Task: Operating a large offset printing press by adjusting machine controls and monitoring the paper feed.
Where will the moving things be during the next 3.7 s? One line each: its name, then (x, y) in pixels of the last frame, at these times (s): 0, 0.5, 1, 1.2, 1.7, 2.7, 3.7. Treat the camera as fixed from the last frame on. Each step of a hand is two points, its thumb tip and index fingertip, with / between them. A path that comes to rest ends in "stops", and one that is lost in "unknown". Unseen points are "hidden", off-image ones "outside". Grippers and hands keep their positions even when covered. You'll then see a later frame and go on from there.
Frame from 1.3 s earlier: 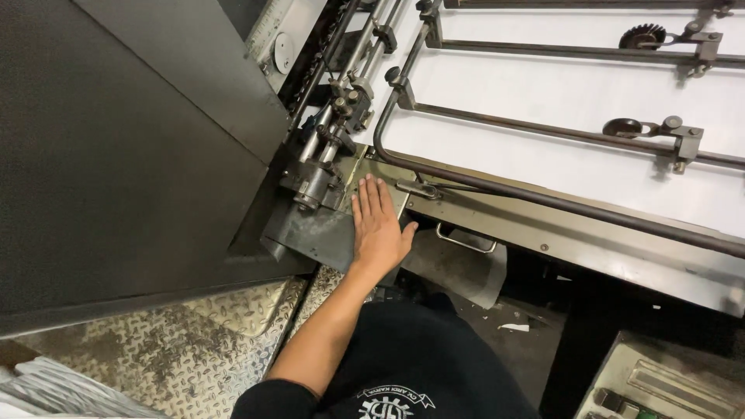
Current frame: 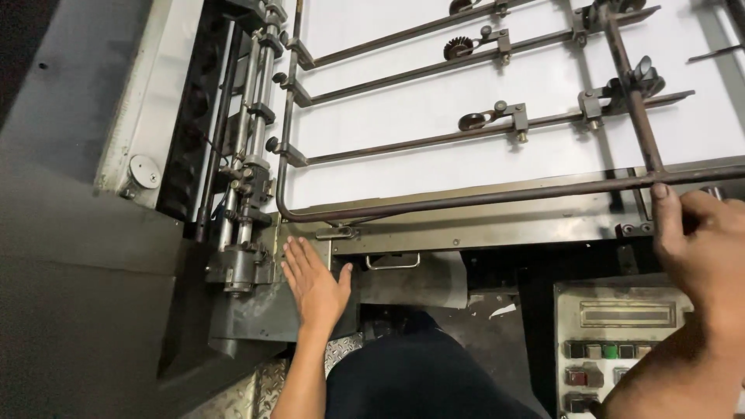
left hand: (348, 266)/(299, 239) (348, 266)/(299, 240) (342, 266)/(294, 239) (335, 265)/(289, 239) (331, 263)/(284, 239) (336, 266)/(289, 241) (347, 267)/(296, 241)
right hand: (667, 198)/(673, 220) (666, 201)/(675, 219) (669, 190)/(684, 211) (671, 188)/(684, 206) (669, 190)/(678, 205) (662, 191)/(676, 211) (663, 195)/(678, 214)

